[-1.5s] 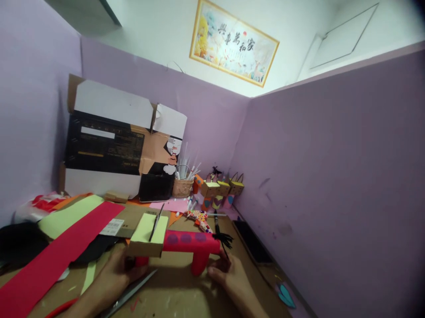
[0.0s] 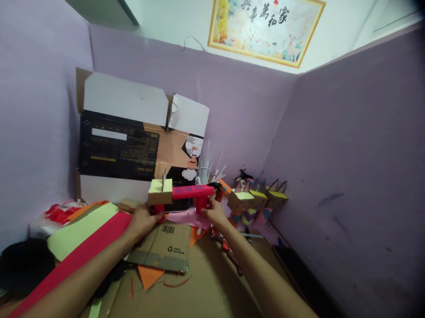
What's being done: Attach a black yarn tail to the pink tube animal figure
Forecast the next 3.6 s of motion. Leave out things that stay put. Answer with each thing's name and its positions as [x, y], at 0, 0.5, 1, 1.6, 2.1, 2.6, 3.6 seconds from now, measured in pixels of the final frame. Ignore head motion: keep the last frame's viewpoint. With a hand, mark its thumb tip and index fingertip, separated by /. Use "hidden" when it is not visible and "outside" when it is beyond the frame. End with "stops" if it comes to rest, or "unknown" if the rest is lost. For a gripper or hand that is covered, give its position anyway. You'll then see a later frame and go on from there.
pink tube animal figure with box head and black tail: [184, 192] [168, 176] [166, 179] [165, 178] [165, 178] [162, 171] [162, 168]
pink paper sheet: [187, 217] [187, 217] [187, 217] [187, 217] [192, 220] [196, 212] [166, 271]
colorful patterned glue gun: [222, 241] [222, 241] [222, 241] [234, 267] [241, 280] stops
left hand: [162, 210]/[159, 206] [156, 204]/[150, 208] [155, 208]/[149, 211] [153, 209]/[147, 212] [153, 208]/[146, 211] [149, 203]/[140, 208] [147, 201]/[140, 204]
right hand: [198, 204]/[200, 200] [195, 203]/[199, 200] [205, 203]/[208, 199] [243, 288]/[250, 296] [210, 218]/[213, 218] [215, 208]/[216, 207] unknown

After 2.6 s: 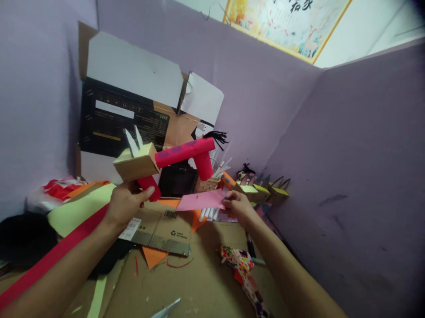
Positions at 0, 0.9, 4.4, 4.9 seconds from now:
pink tube animal figure with box head and black tail: [171, 155] [169, 152] [175, 151] [198, 177]
pink paper sheet: [202, 201] [171, 253] stops
bunch of white paper sticks: [209, 214] [209, 214] hidden [217, 170]

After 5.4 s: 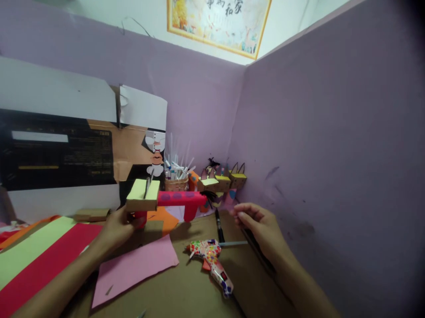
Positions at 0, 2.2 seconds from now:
left hand: [144, 217]/[142, 213] outside/[33, 302]

